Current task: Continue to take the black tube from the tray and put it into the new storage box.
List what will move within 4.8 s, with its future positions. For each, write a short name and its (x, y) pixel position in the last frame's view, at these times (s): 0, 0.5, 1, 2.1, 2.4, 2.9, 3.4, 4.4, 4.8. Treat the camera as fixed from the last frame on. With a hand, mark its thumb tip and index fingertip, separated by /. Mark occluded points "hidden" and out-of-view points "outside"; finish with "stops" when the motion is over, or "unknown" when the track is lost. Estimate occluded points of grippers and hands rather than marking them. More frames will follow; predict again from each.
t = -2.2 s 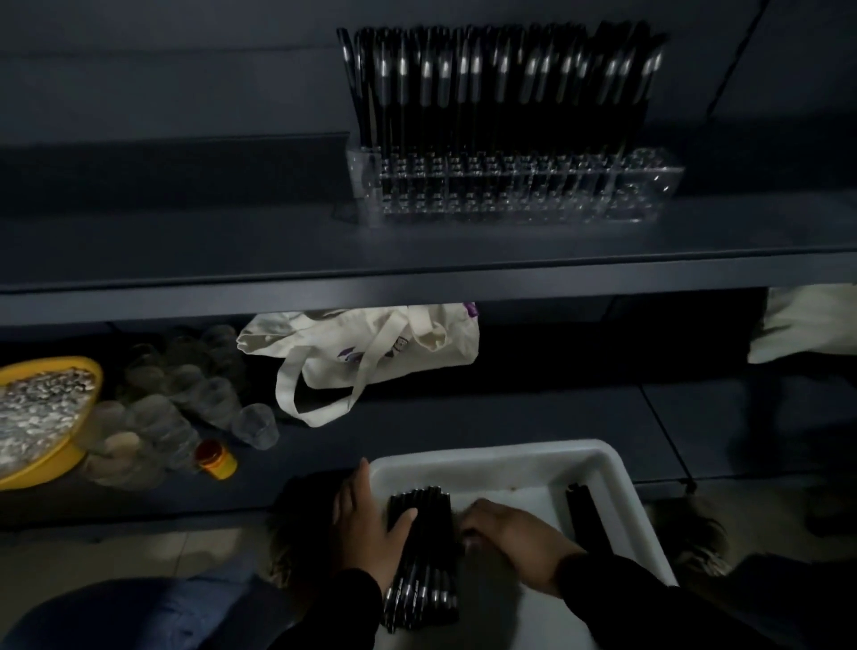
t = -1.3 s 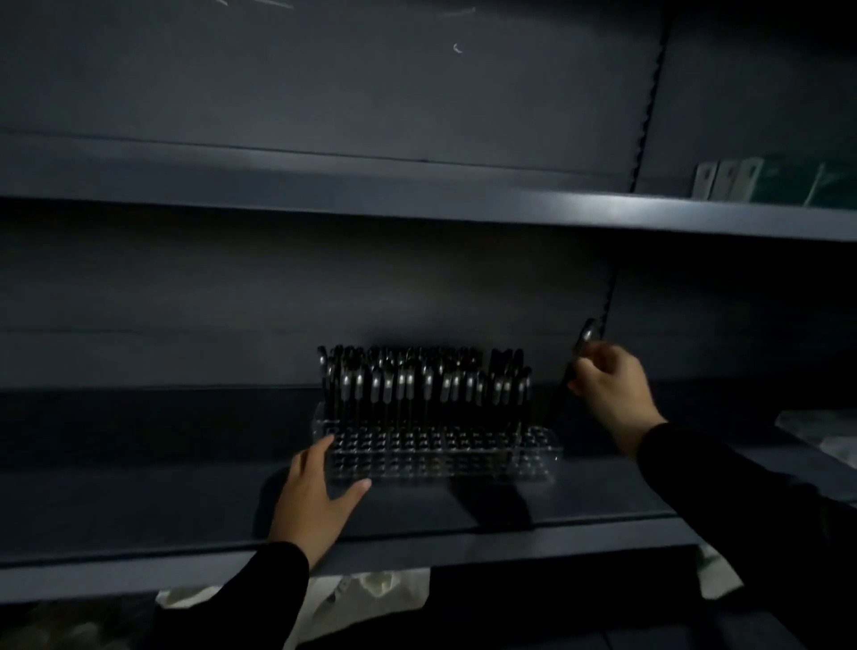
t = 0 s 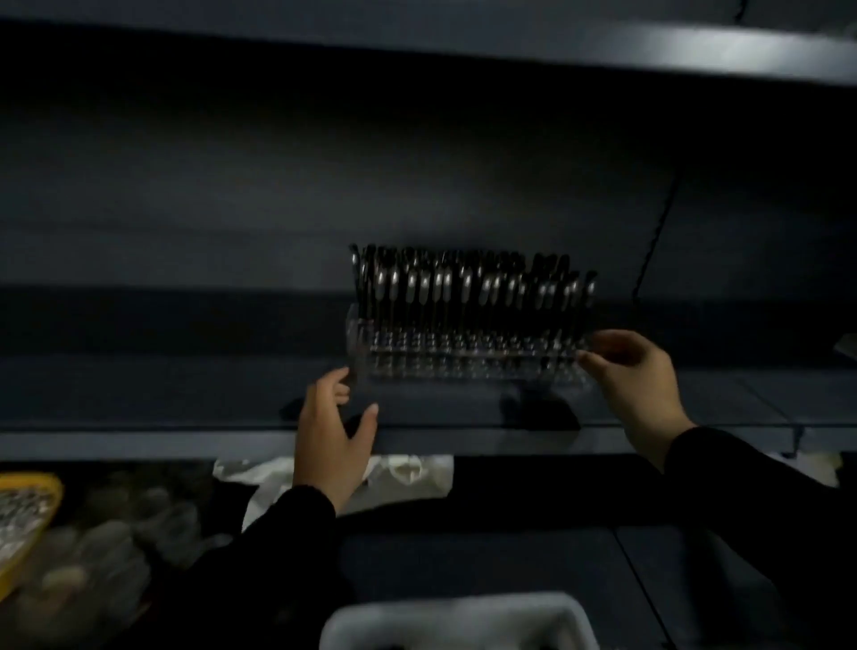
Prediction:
black pen with silver clip: hidden hidden outside (422, 289) (393, 263) (379, 265) (378, 314) stops
left hand: (372, 404)/(349, 370) outside/(319, 604) outside/(320, 609) (364, 374)/(333, 325) (376, 366)/(359, 332) (376, 367)/(362, 316) (374, 369)/(363, 333) outside/(317, 645) outside/(316, 645)
right hand: (575, 348)/(586, 339) outside outside (421, 287)/(418, 296) (392, 263)/(394, 276) (379, 265)/(380, 278) (372, 310)/(378, 320) outside outside

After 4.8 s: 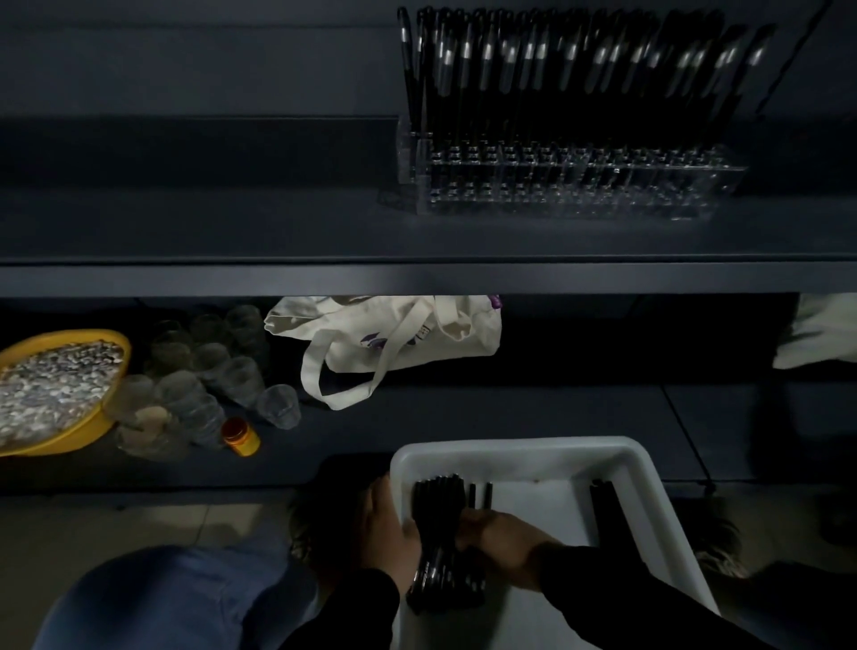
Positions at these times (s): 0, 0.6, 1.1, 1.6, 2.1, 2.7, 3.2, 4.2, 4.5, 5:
black pen with silver clip: (470, 532) (534, 304) (509, 3) (467, 84) (462, 106) stops
black pen with silver clip: hidden hidden hidden hidden hidden (522, 530) (528, 549) (593, 129) (529, 9) (496, 38)
left hand: (404, 515)/(387, 468) (439, 336)/(419, 298) (453, 198)/(429, 140) (432, 205)/(434, 142) (432, 248)/(422, 186) (427, 499)/(391, 437) (424, 500)/(392, 438) (424, 240)/(394, 185) (460, 185)/(422, 131) (448, 187)/(429, 136)
right hand: (458, 542)/(437, 540) (527, 313)/(529, 310) (506, 2)/outside (469, 72)/(463, 81) (513, 185)/(508, 158) (531, 486)/(512, 465) (513, 541)/(482, 521) (575, 132)/(592, 148) (514, 42)/(527, 26) (483, 40)/(500, 37)

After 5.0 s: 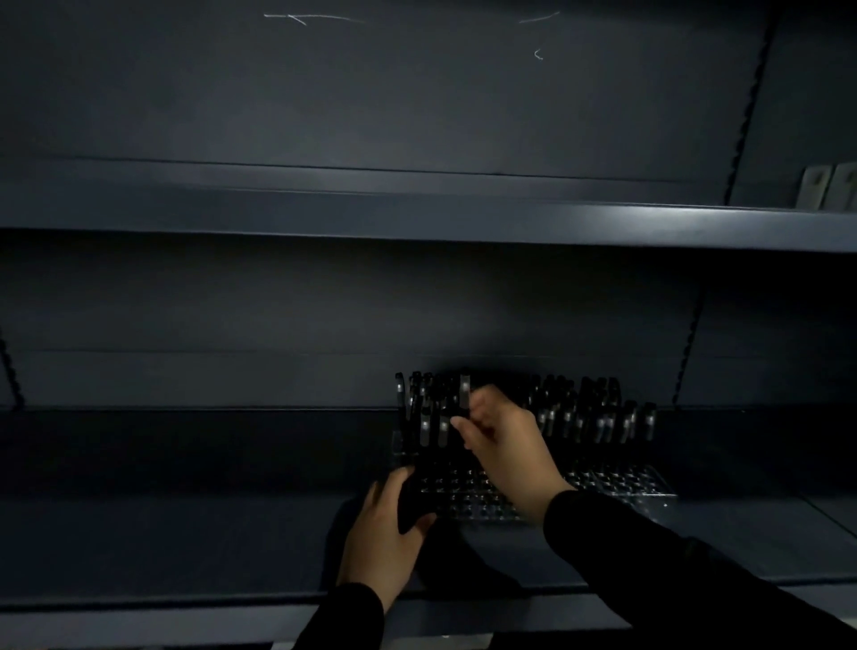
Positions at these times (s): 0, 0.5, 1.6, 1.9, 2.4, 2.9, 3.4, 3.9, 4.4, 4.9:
black pen with silver clip: (465, 418) (468, 414) (456, 448) stops
black pen with silver clip: hidden hidden hidden hidden hidden outside outside (533, 407) (501, 419) (486, 414)
left hand: (432, 506)/(416, 460) (434, 508)/(419, 458) (428, 538)/(404, 487) outside outside outside outside (447, 513)/(410, 456) (451, 513)/(421, 461) (458, 514)/(425, 458)
right hand: (456, 415)/(468, 413) (458, 422)/(471, 426) (491, 486)/(493, 477) outside outside outside outside (535, 434)/(519, 426) (493, 431)/(490, 428) (474, 425)/(481, 436)

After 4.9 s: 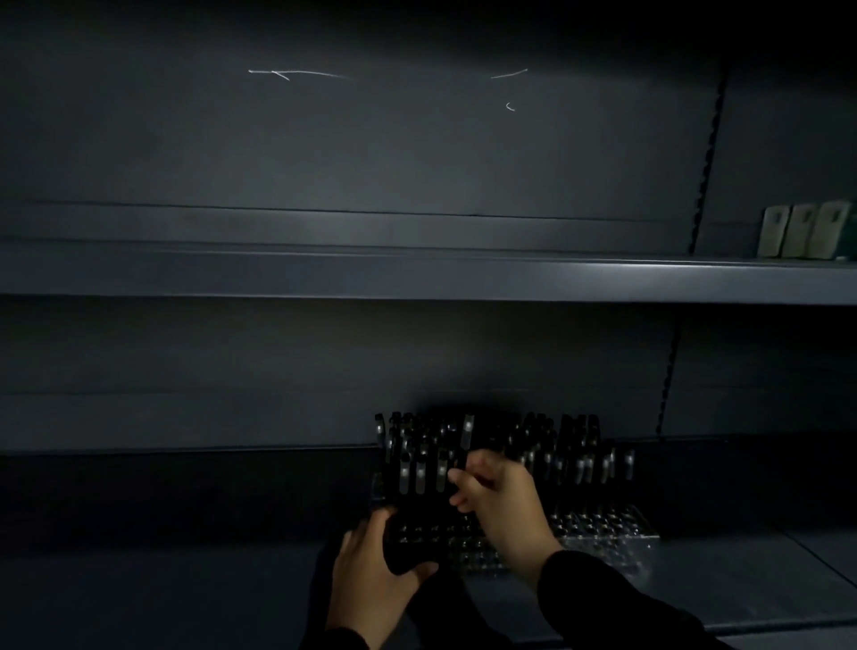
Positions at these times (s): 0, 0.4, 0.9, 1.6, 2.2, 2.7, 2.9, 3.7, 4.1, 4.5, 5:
black pen with silver clip: (465, 457) (445, 493) (453, 494) stops
black pen with silver clip: hidden hidden hidden hidden outside outside (540, 544) (480, 464) (481, 452) (470, 495) (470, 495)
left hand: (439, 563)/(406, 503) (433, 564)/(405, 509) (420, 621)/(377, 535) outside outside outside (411, 624)/(371, 560) (422, 553)/(387, 495) (419, 559)/(391, 499) (418, 559)/(392, 501) (419, 590)/(380, 515)
right hand: (453, 469)/(460, 481) (441, 512)/(457, 525) (508, 638)/(508, 636) outside outside outside (533, 539)/(519, 539) (485, 468)/(462, 442) (488, 459)/(465, 440) (475, 494)/(456, 500) (535, 616)/(524, 607)

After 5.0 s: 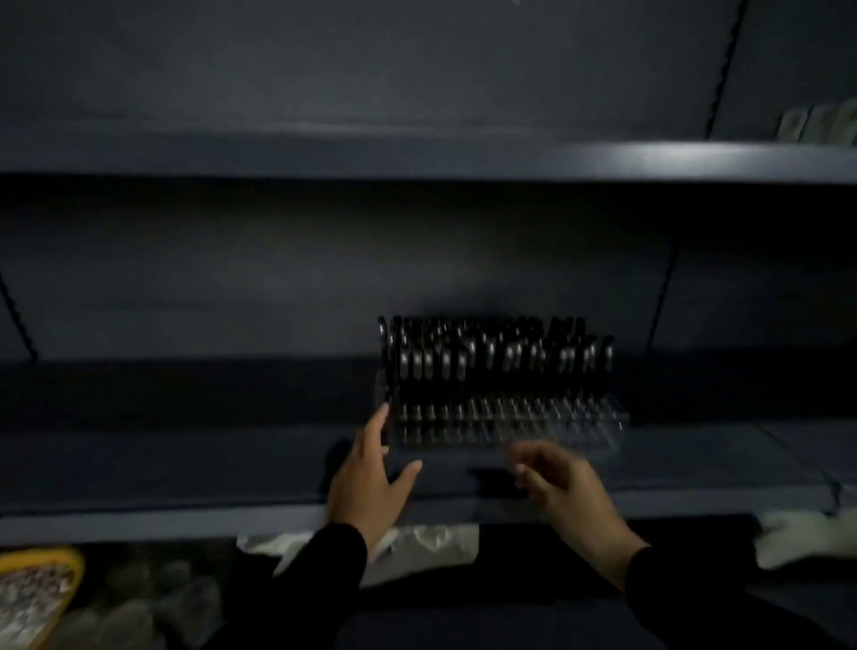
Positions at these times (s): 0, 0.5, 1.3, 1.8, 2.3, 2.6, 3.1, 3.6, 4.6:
black pen with silver clip: hidden hidden outside (545, 503) (517, 409) (505, 348) (478, 374) (477, 381) (477, 381)
left hand: (417, 454)/(383, 397) outside outside (376, 567)/(364, 529) (425, 432)/(403, 392) (420, 433)/(397, 396) (416, 437)/(398, 397) (409, 486)/(392, 441) outside
right hand: (513, 472)/(504, 463) outside outside (540, 532)/(555, 525) (508, 399)/(506, 383) (497, 356)/(494, 358) (470, 378)/(486, 388) (493, 466)/(493, 461) outside

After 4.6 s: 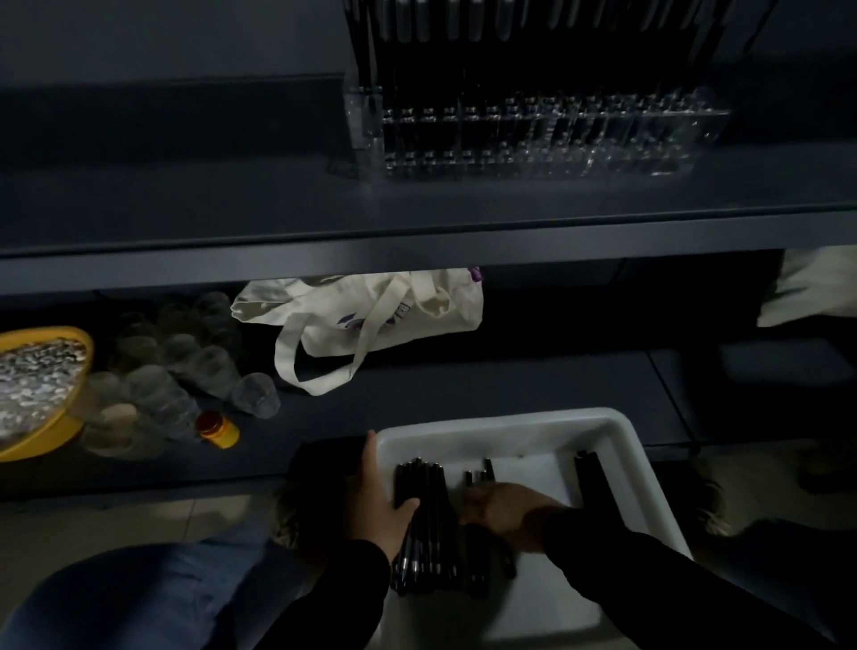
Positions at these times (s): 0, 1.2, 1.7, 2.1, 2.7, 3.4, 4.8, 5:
black pen with silver clip: (479, 523) (597, 107) outside (526, 46) stops
black pen with silver clip: (499, 516) (499, 516) (499, 516) (499, 516) (499, 516) (510, 514) outside outside
left hand: (413, 498)/(367, 427) (420, 171)/(372, 82) (402, 156)/(374, 77) (409, 152)/(373, 83) (412, 407)/(382, 350) (417, 474)/(384, 414) (417, 147)/(376, 96) (416, 147)/(375, 89)
right hand: (451, 518)/(446, 507) (586, 102)/(562, 117) outside (515, 63)/(520, 91) (543, 324)/(529, 315) (495, 503)/(485, 502) outside (564, 5)/outside

